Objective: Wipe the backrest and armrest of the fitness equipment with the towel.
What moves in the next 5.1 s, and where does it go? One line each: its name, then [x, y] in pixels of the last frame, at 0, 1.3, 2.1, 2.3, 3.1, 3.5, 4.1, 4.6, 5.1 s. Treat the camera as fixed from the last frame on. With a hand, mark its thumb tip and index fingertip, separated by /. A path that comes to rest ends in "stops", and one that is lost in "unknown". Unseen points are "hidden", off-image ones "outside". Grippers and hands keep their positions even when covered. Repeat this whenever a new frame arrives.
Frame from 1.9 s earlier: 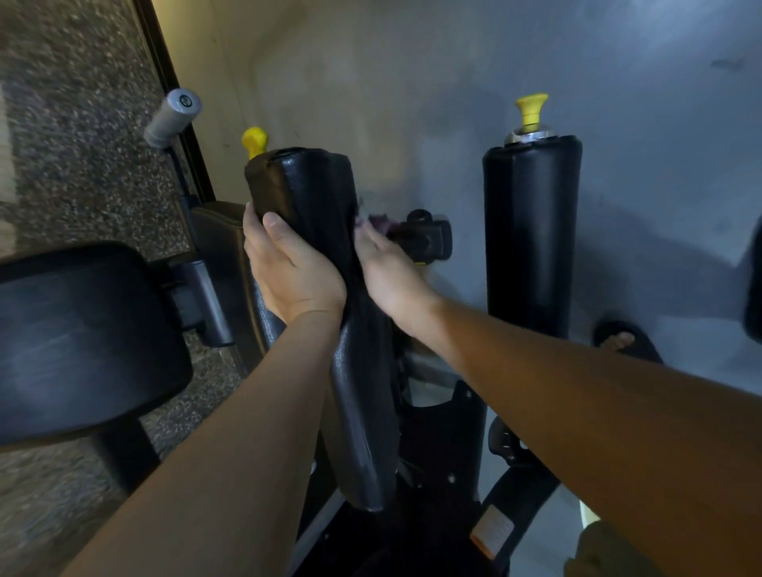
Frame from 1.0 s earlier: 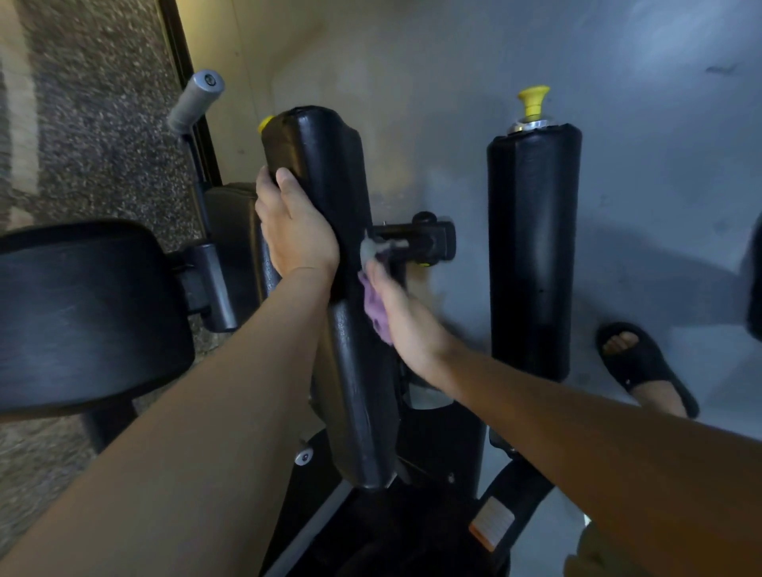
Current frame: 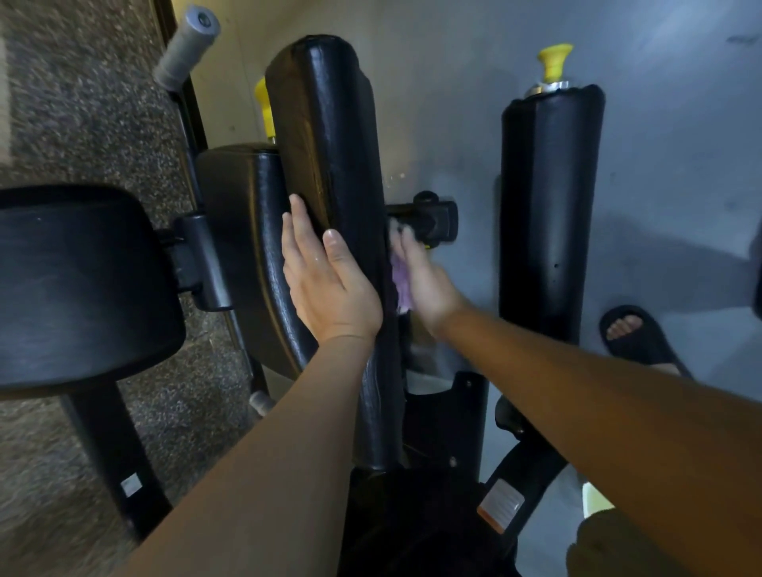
purple and grey towel: [401, 274] [394, 347] [401, 330] [406, 355] [397, 416] [383, 431] [318, 342] [300, 340] [308, 377]
left hand: [324, 236]/[291, 201] [342, 364]/[319, 329] [342, 360]/[314, 328] [341, 360]/[313, 328] [339, 365]/[312, 326] [316, 375]/[312, 339] [300, 397]/[307, 386] [312, 442]/[316, 428] [338, 473]/[337, 465]
right hand: [398, 230]/[387, 239] [400, 334]/[378, 340] [409, 298]/[398, 293] [403, 321]/[389, 319] [390, 416]/[379, 396] [354, 450]/[358, 399] [345, 391]/[346, 373] [308, 390]/[308, 359] [321, 419]/[308, 378]

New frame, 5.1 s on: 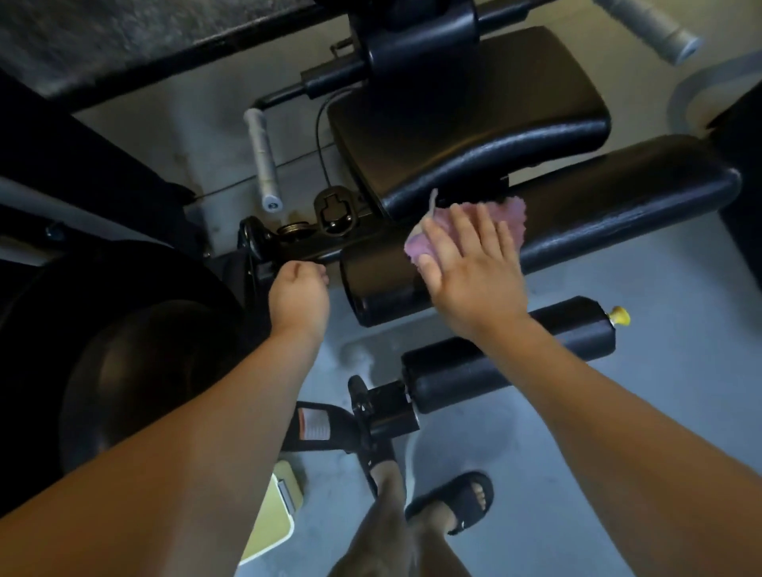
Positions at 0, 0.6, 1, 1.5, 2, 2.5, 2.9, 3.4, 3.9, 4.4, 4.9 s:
purple and grey towel: [464, 226] [414, 251] [401, 257] [412, 256] [415, 244] [490, 227] [509, 201] [554, 193] [645, 153] [632, 170] [712, 174]
left hand: [311, 271]/[327, 268] [432, 278]/[414, 239] [396, 219]/[390, 251] [405, 215]/[391, 241] [415, 208]/[417, 246] [507, 167]/[488, 197] [514, 174]/[510, 210] [582, 182]/[546, 167] [727, 202]/[658, 140] [680, 220]/[631, 159] [758, 149]/[704, 120]
right hand: [430, 251]/[436, 218] [481, 238]/[475, 221] [479, 203]/[486, 201] [482, 203]/[489, 200] [485, 204]/[493, 204] [622, 149]/[610, 153] [636, 165]/[648, 167] [635, 165]/[642, 166] outside/[748, 122] outside outside

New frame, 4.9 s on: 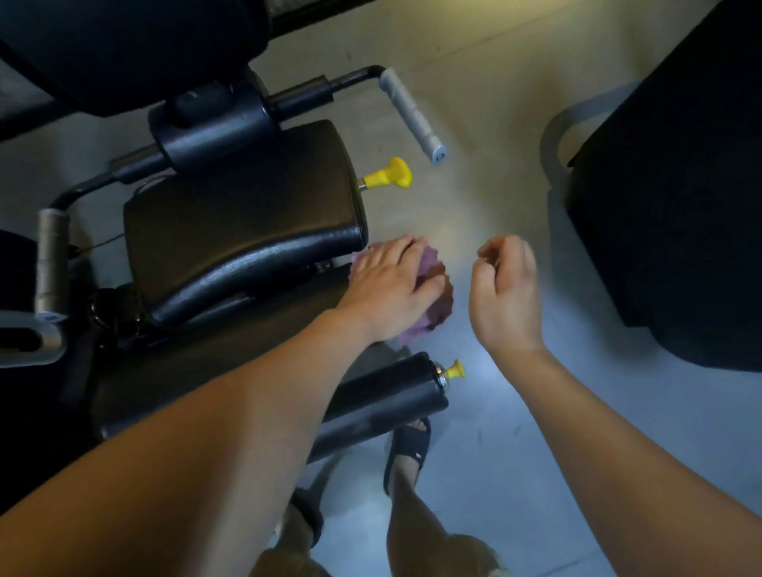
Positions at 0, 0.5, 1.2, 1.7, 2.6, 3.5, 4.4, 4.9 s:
purple and grey towel: [419, 292] [396, 274] [370, 253] [341, 267] [303, 324] [336, 419] [323, 424] [370, 408]
left hand: [441, 276]/[421, 236] [297, 285]/[301, 278] [303, 285]/[302, 282] [282, 279]/[296, 282] [189, 434]/[196, 432] [267, 479]/[268, 468] [281, 459]/[272, 414] [274, 443]/[272, 406]
right hand: [490, 266]/[482, 259] [349, 252]/[370, 265] [360, 247]/[375, 266] [318, 274]/[319, 265] [321, 384]/[302, 350] [343, 432]/[346, 403] [323, 438]/[330, 409] [373, 424]/[382, 396]

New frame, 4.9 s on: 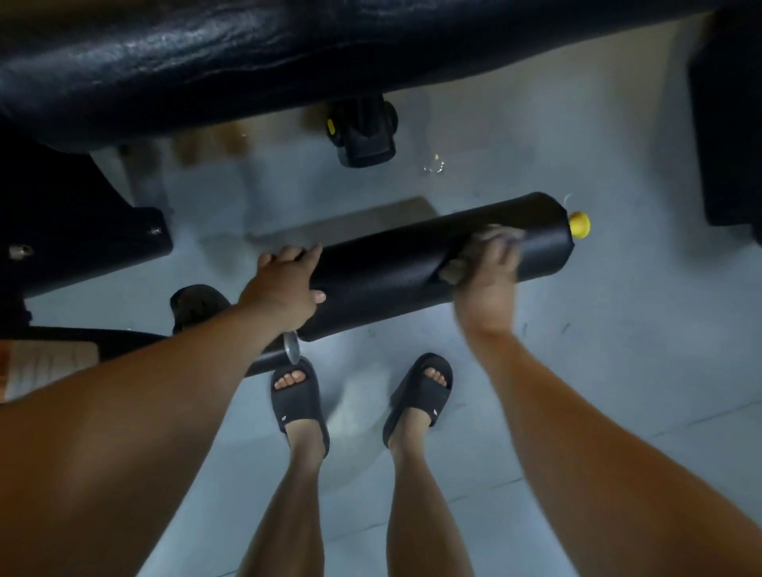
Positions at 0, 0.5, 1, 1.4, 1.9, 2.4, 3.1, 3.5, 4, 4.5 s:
purple and grey towel: [476, 252] [492, 239] [500, 235] [338, 285] [367, 266] [422, 310] hidden hidden hidden hidden
left hand: [319, 289]/[316, 237] [328, 286]/[321, 248] [338, 292]/[330, 262] [317, 286]/[319, 250] [295, 293]/[302, 252] [366, 313]/[366, 293] unknown
right hand: [481, 275]/[497, 236] [497, 267]/[510, 228] [519, 261]/[521, 223] [360, 317]/[347, 285] [383, 295]/[375, 261] [446, 316]/[438, 305] unknown

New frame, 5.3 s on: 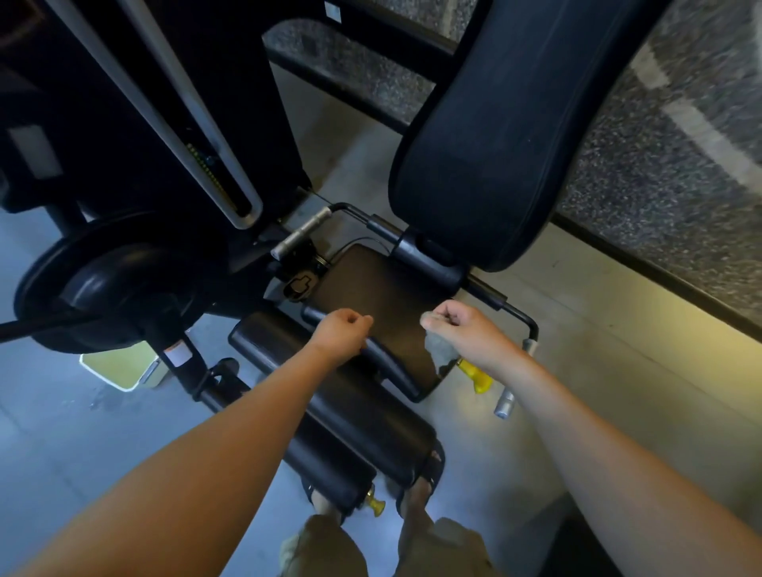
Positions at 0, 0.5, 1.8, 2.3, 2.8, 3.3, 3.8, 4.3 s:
purple and grey towel: [441, 350] [405, 328] [416, 310] [419, 367] [413, 359] [383, 332] [344, 303] [407, 360]
left hand: [370, 317]/[368, 327] [408, 314]/[415, 312] [381, 317]/[388, 292] [389, 360]/[391, 365] [355, 358]/[355, 354] [338, 357]/[338, 356] stops
right hand: [422, 318]/[435, 328] [432, 320]/[433, 333] [444, 309]/[439, 291] [440, 339]/[439, 339] [387, 374]/[420, 346] [365, 353]/[380, 313] [326, 328]/[333, 281] [393, 382]/[402, 339]

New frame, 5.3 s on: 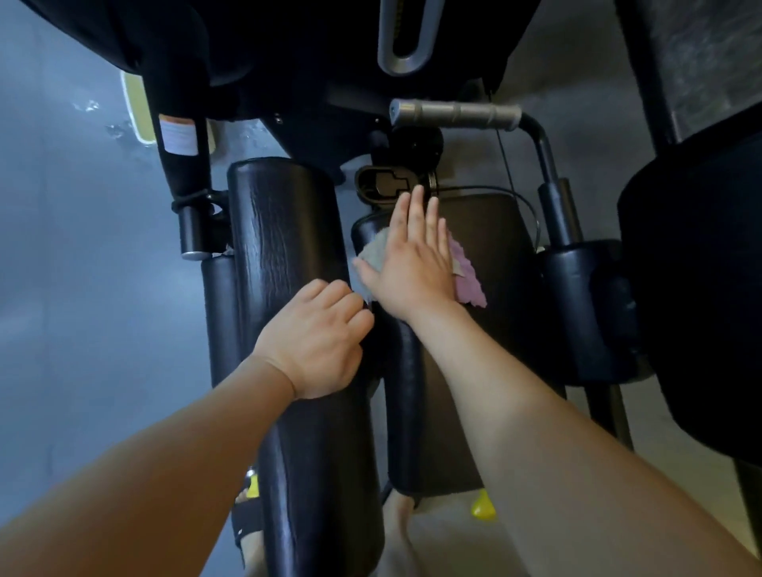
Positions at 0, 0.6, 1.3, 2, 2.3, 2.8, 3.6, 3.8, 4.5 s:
purple and grey towel: [419, 262] [396, 226] [416, 273] [409, 230] [418, 232] [470, 371] [490, 271] [490, 238] [498, 191]
left hand: [352, 343]/[345, 334] [352, 342]/[343, 330] [355, 345]/[345, 330] [353, 344]/[344, 327] [355, 346]/[346, 326] [365, 339]/[353, 338] [417, 223]/[394, 194] stops
right hand: [360, 252]/[412, 190] [365, 254]/[353, 213] [399, 324]/[382, 302] [376, 227]/[379, 194] [386, 231]/[385, 200] [443, 390]/[450, 340] [468, 273]/[480, 235] [472, 234]/[486, 199] [511, 197]/[512, 187]

